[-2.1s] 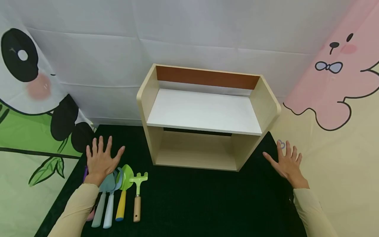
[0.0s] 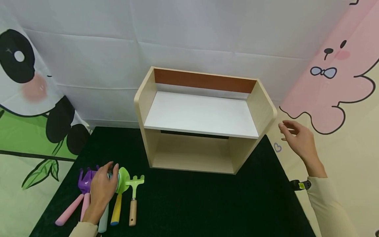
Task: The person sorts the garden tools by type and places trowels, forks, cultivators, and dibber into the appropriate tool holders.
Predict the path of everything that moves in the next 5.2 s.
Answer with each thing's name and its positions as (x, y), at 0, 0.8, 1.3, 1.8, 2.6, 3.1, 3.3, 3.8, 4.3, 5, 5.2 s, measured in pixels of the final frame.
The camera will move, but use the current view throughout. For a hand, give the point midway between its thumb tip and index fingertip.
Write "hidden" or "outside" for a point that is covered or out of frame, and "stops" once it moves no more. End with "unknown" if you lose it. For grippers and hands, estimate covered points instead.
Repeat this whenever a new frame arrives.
light green hand rake with wooden handle: (134, 198) (134, 198) (134, 198) (134, 198) (135, 199) (138, 200) (139, 199) (143, 198) (147, 194) (154, 189) (157, 187)
left hand: (111, 163) (117, 175) (121, 186) (127, 193) (131, 201) (135, 201) (136, 201) (140, 198) (144, 194) (151, 189) (154, 187)
right hand: (275, 124) (272, 111) (269, 106) (266, 106) stops

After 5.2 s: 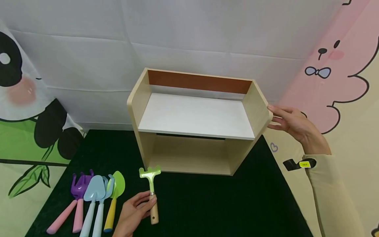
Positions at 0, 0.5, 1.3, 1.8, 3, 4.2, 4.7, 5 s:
light green hand rake with wooden handle: (152, 192) (157, 188) (168, 177) (177, 167) (198, 140) (214, 118) (223, 114) (229, 115)
left hand: (149, 192) (154, 189) (165, 179) (174, 170) (194, 145) (211, 122) (220, 118) (226, 120)

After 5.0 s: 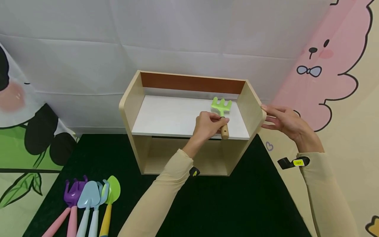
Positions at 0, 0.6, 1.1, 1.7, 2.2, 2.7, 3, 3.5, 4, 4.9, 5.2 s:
left hand: (220, 121) (221, 119) (222, 118) (221, 115) (222, 119) (218, 123) (215, 128) (209, 137) (203, 145) (189, 161) (184, 165)

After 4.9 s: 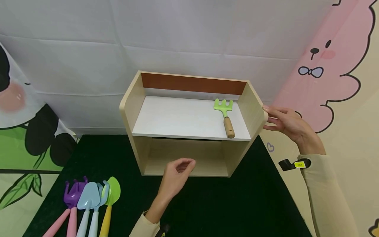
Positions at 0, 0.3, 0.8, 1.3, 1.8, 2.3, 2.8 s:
left hand: (190, 162) (185, 166) (176, 172) (167, 179) (154, 185) (145, 191) (133, 198)

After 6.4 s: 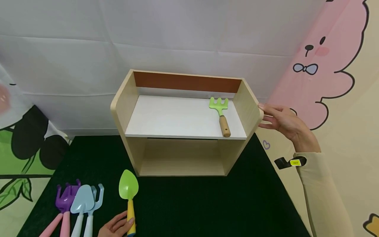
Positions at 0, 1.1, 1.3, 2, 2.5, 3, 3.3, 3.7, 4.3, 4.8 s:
green trowel with yellow handle: (130, 201) (147, 190) (151, 187) (161, 178) (168, 171) (173, 165) (178, 163) (183, 159) (188, 155) (194, 154)
left hand: (127, 214) (145, 203) (147, 199) (156, 188) (162, 182) (169, 176) (173, 174) (178, 171) (183, 166) (190, 163)

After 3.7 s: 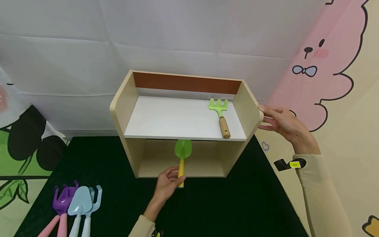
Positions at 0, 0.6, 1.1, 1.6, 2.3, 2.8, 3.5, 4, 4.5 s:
green trowel with yellow handle: (182, 161) (187, 157) (194, 156) (199, 156) (205, 158) stops
left hand: (177, 172) (182, 167) (189, 164) (194, 164) (202, 164) (205, 164) (205, 164) (202, 164) (199, 166)

